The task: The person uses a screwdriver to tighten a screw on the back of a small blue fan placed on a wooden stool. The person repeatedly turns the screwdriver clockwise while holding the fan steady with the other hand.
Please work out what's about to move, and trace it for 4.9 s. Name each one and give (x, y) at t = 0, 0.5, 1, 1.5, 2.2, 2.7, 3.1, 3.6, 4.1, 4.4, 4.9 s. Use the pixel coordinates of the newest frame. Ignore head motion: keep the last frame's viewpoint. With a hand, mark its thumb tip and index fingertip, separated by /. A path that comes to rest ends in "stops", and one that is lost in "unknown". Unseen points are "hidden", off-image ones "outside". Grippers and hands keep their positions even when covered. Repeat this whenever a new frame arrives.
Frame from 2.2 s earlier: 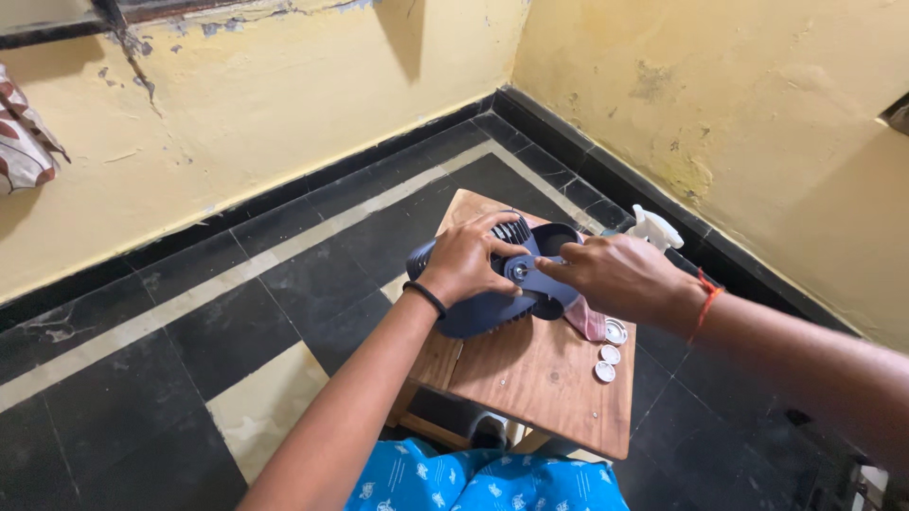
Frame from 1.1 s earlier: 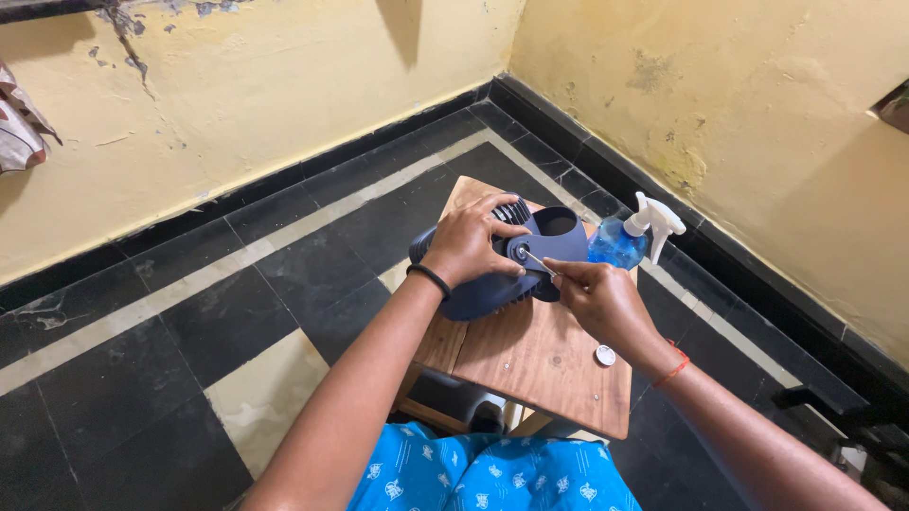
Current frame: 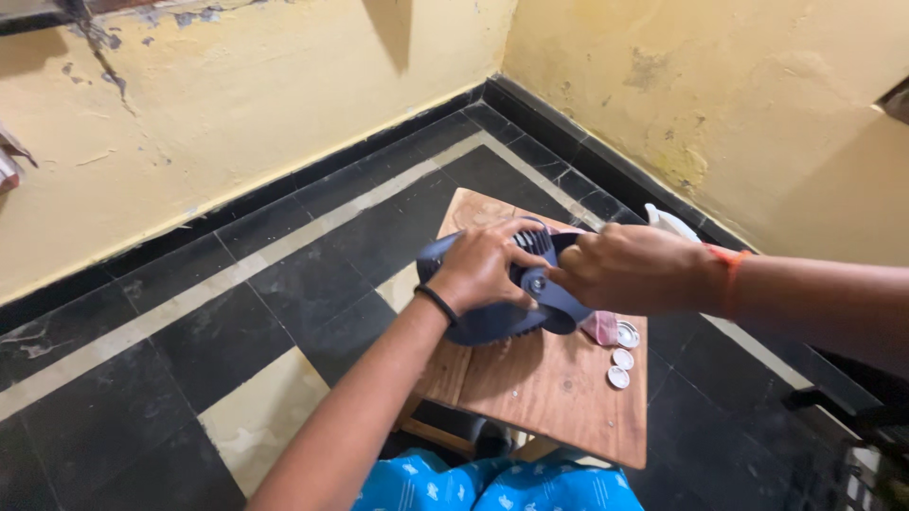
small screwdriver: (566, 295) (565, 293) (563, 294) (564, 293) hidden hidden (565, 281) (565, 285) (565, 288) (565, 275) (562, 283)
left hand: (529, 308)/(544, 269) (532, 296)/(542, 255) (531, 298)/(542, 255) (532, 297)/(542, 254) (529, 298)/(542, 258) (528, 295)/(538, 254) (528, 292)/(540, 249) (526, 300)/(540, 259) (528, 297)/(538, 256) stops
right hand: (587, 280)/(577, 266) (575, 306)/(561, 281) (570, 303)/(558, 284) (571, 303)/(560, 283) (592, 283)/(546, 261) (580, 291)/(562, 267) (571, 288)/(555, 273) (568, 279)/(577, 260) (571, 294)/(554, 279) (579, 286)/(561, 275) (565, 288)/(582, 270)

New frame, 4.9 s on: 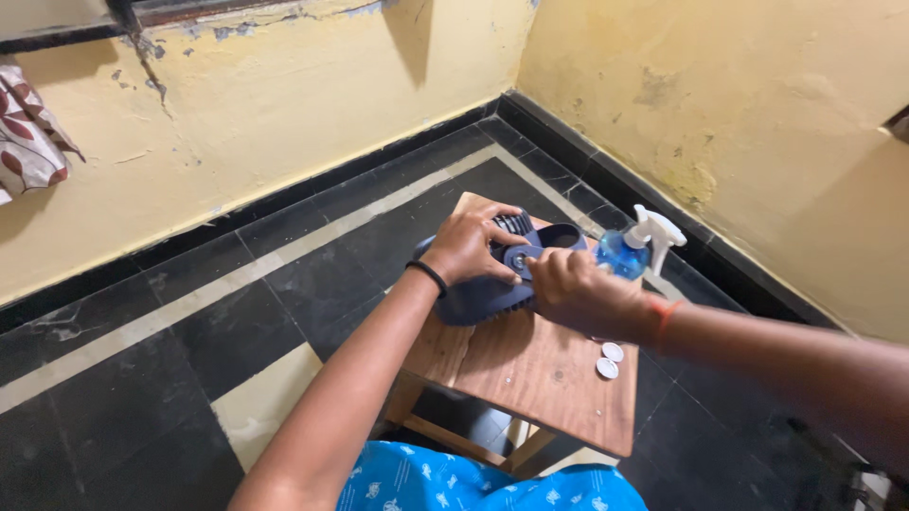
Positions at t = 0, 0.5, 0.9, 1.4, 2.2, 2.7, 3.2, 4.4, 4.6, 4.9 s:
small screwdriver: (544, 272) (542, 280) (554, 276) (569, 271) (543, 279) (567, 268) (555, 295) (550, 298) (553, 297) (551, 288)
left hand: (516, 283)/(527, 244) (513, 287)/(524, 247) (518, 288)/(531, 247) (514, 288)/(526, 253) (518, 295)/(531, 255) stops
right hand: (544, 274)/(559, 257) (551, 284)/(540, 275) (558, 279)/(556, 274) (571, 287)/(565, 266) (531, 283)/(534, 270) (551, 277)/(545, 278) (560, 307)/(556, 283) (562, 321)/(543, 286) (562, 316)/(543, 283) (558, 301)/(543, 275)

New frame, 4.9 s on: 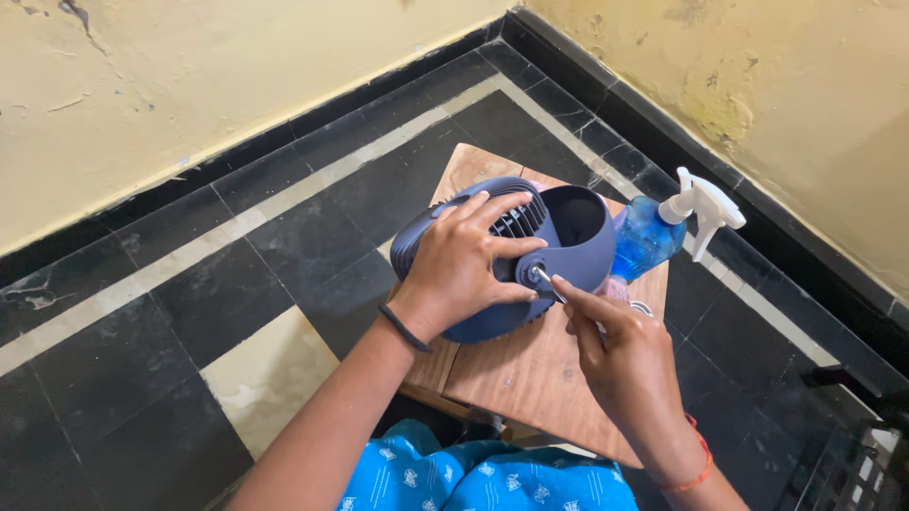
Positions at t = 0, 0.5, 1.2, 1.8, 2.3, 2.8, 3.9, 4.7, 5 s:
small blue fan: (501, 260) (505, 267) (510, 266) (518, 266) (519, 267) (522, 269) (495, 287) (500, 306) (509, 306)
small screwdriver: (565, 295) (570, 271) (574, 258) (572, 264) (570, 268) hidden (618, 326) (661, 368) (742, 426)
left hand: (531, 300)/(542, 247) (532, 282)/(541, 234) (539, 281)/(551, 230) (538, 281)/(555, 228) (536, 281)/(553, 232) (542, 286)/(559, 235) (521, 315)/(534, 267) (525, 333)/(537, 282) (524, 336)/(541, 288)
right hand: (574, 312)/(555, 278) (580, 280)/(561, 264) (589, 266)/(571, 256) (583, 279)/(593, 265) (578, 280)/(564, 262) (588, 288)/(578, 268) (627, 334)/(612, 315) (669, 384)/(660, 356) (733, 452)/(732, 406)

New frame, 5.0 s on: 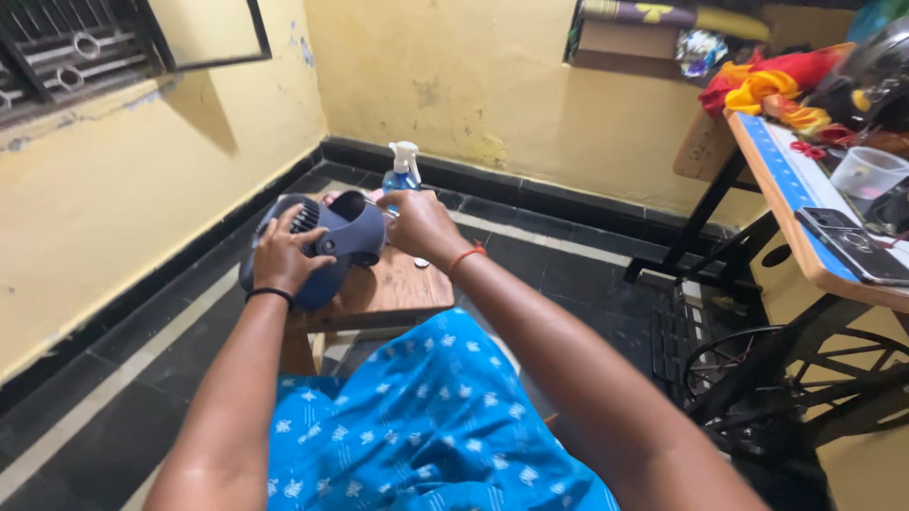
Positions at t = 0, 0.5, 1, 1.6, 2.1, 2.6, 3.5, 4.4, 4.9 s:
small screwdriver: (384, 209) (397, 167) (345, 168) (293, 170) (342, 197) (342, 206) stops
left hand: (330, 264)/(324, 231) (330, 264)/(320, 231) (324, 241)/(311, 210) (306, 228)/(303, 201) (317, 230)/(311, 201) (323, 232)/(319, 205) stops
right hand: (384, 218)/(380, 205) (414, 200)/(387, 193) (351, 194)/(332, 188) (305, 181)/(289, 160) (342, 202)/(332, 194) (345, 209)/(334, 205) stops

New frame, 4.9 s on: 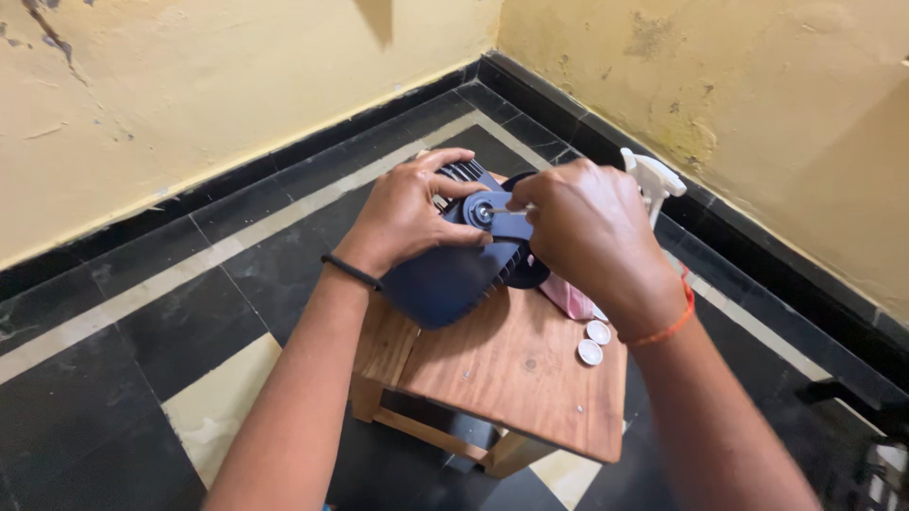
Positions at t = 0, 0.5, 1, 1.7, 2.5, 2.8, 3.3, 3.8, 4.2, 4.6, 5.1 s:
small screwdriver: (520, 212) (568, 176) (522, 223) (518, 221) (554, 172) (556, 182) (523, 214) (564, 184) (533, 191) (532, 185) (530, 196)
left hand: (481, 244)/(489, 193) (476, 241)/(480, 190) (480, 240)/(487, 188) (480, 241)/(485, 191) (477, 246)/(488, 194) (476, 245)/(489, 196) (476, 249)/(490, 197) (472, 250)/(487, 201) (473, 250)/(487, 199) (347, 46)/(398, 92) (300, 141)/(311, 171)
right hand: (536, 219)/(516, 209) (515, 221)/(501, 194) (526, 229)/(516, 210) (520, 230)/(518, 216) (523, 203)/(510, 196) (529, 218)/(515, 203) (536, 222)/(527, 210) (522, 231)/(508, 207) (530, 195)/(531, 190) (532, 195)/(534, 191) (537, 205)/(534, 191)

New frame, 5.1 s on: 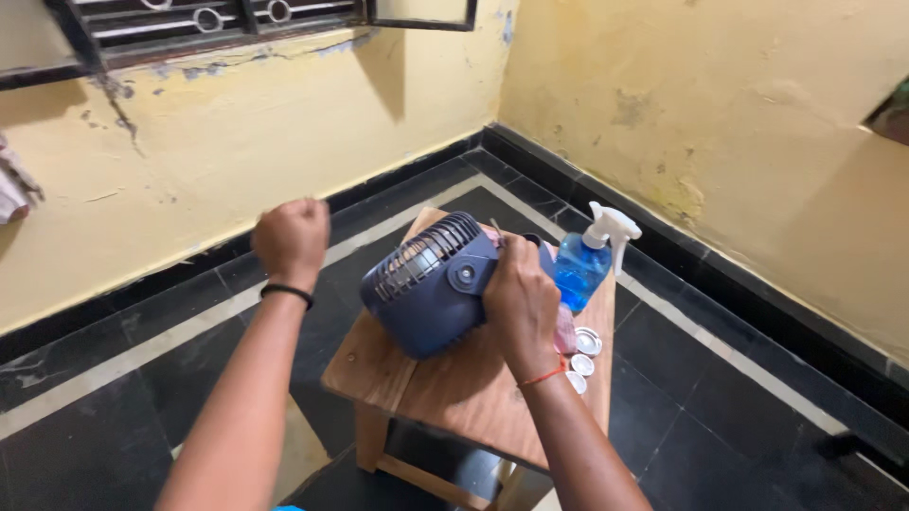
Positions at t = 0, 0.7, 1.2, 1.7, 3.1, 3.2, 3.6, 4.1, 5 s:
small blue fan: (443, 284) (446, 280) (432, 283) (426, 278) (415, 276) (419, 273) stops
small screwdriver: (501, 237) (500, 231) (493, 239) (493, 239) (490, 234) (498, 231) (501, 239) (492, 274) (489, 269)
left hand: (313, 196)/(321, 221) (475, 236)/(465, 194) outside unknown
right hand: (507, 244)/(505, 233) (498, 240)/(500, 233) (473, 247)/(493, 244) (465, 274)/(487, 234) (452, 255)/(468, 209) (452, 252)/(467, 205) (493, 242)/(491, 228) (493, 277)/(485, 270) (485, 273)/(480, 265)

